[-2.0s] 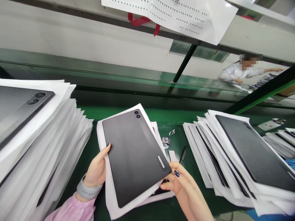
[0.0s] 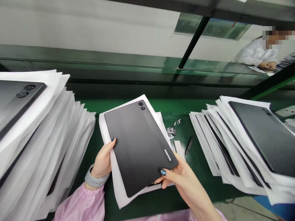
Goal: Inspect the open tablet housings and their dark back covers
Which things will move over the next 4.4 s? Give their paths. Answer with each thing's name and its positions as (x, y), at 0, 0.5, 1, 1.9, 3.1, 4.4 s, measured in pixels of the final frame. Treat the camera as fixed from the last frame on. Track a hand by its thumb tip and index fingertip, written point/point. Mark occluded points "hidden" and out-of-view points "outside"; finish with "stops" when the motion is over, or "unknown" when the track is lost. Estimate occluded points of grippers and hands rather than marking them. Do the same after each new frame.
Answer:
dark tablet housing with blue inner panel: (138, 147) (138, 147) (137, 145) (144, 152) (144, 149) (130, 156)
white foam sheet: (136, 150) (135, 151) (133, 147) (141, 143) (145, 149) (133, 155)
left hand: (118, 139)/(123, 138) (119, 140)/(121, 140) (116, 138)/(120, 138) (115, 136)/(126, 139) (121, 139)/(126, 143) (111, 146)/(107, 143)
right hand: (160, 167)/(158, 150) (160, 175)/(153, 157) (160, 173)/(153, 160) (158, 185)/(148, 182) (164, 141)/(161, 146) (172, 151)/(165, 144)

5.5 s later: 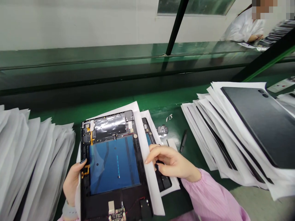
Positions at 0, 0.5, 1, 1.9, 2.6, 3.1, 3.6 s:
dark tablet housing with blue inner panel: (115, 169) (114, 168) (122, 160) (117, 162) (129, 166) (133, 161) (137, 164)
white foam sheet: (119, 167) (118, 166) (125, 157) (120, 159) (132, 163) (135, 157) (139, 164)
right hand: (158, 169)/(147, 167) (156, 167)/(147, 165) (150, 156)/(148, 154) (148, 155)/(145, 152) (150, 156)/(144, 144) (152, 152)/(147, 137) (157, 158)/(149, 139)

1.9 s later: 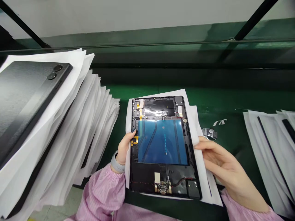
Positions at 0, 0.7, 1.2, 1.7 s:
dark tablet housing with blue inner panel: (162, 146) (173, 155) (176, 152) (179, 157)
white foam sheet: (165, 144) (176, 154) (179, 150) (182, 158)
left hand: (138, 130)/(142, 133) (140, 134)/(151, 138) (149, 155)/(152, 143) (147, 148)/(145, 140)
right hand: (198, 154)/(194, 149) (201, 156)/(190, 140) (204, 153)/(193, 134) (216, 163)/(197, 137)

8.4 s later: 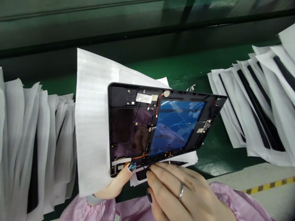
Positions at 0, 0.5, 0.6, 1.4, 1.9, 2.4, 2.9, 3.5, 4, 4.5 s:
dark tablet housing with blue inner panel: hidden (153, 139) (158, 148) (159, 157) (161, 142) (160, 147) (158, 151) (152, 151) (156, 139) (157, 135)
white foam sheet: hidden (137, 143) (142, 146) (149, 155) (155, 140) (157, 144) (155, 148) (151, 148) (157, 138) (158, 135)
black tweezers: (148, 168) (215, 135) (227, 129) (197, 110) (197, 110) (197, 110) (197, 110) (197, 110) (197, 110) hidden

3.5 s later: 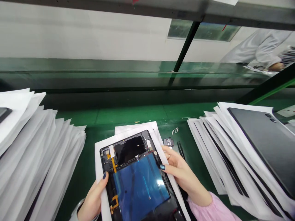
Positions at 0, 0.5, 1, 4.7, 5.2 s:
dark tablet housing with blue inner panel: (140, 186) (147, 175) (156, 176) stops
white foam sheet: (139, 183) (146, 173) (152, 171) stops
dark tablet housing with logo: hidden hidden hidden (202, 101) (184, 102)
white foam sheet: hidden hidden hidden (213, 116) (195, 116)
left hand: (106, 171)/(114, 166) (114, 158)/(111, 149) (117, 156)/(113, 143) unknown
right hand: (161, 168)/(154, 149) (161, 154)/(157, 145) (169, 147)/(166, 136) (272, 134)/(236, 91) (253, 146)/(212, 99)

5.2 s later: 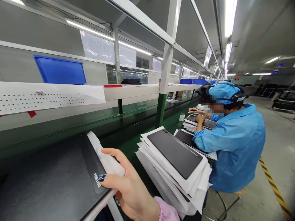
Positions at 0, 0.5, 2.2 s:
dark tablet housing with logo: (53, 181) outside outside
white foam sheet: (67, 184) outside outside
right hand: (94, 186)/(100, 154) (79, 196)/(84, 175) outside

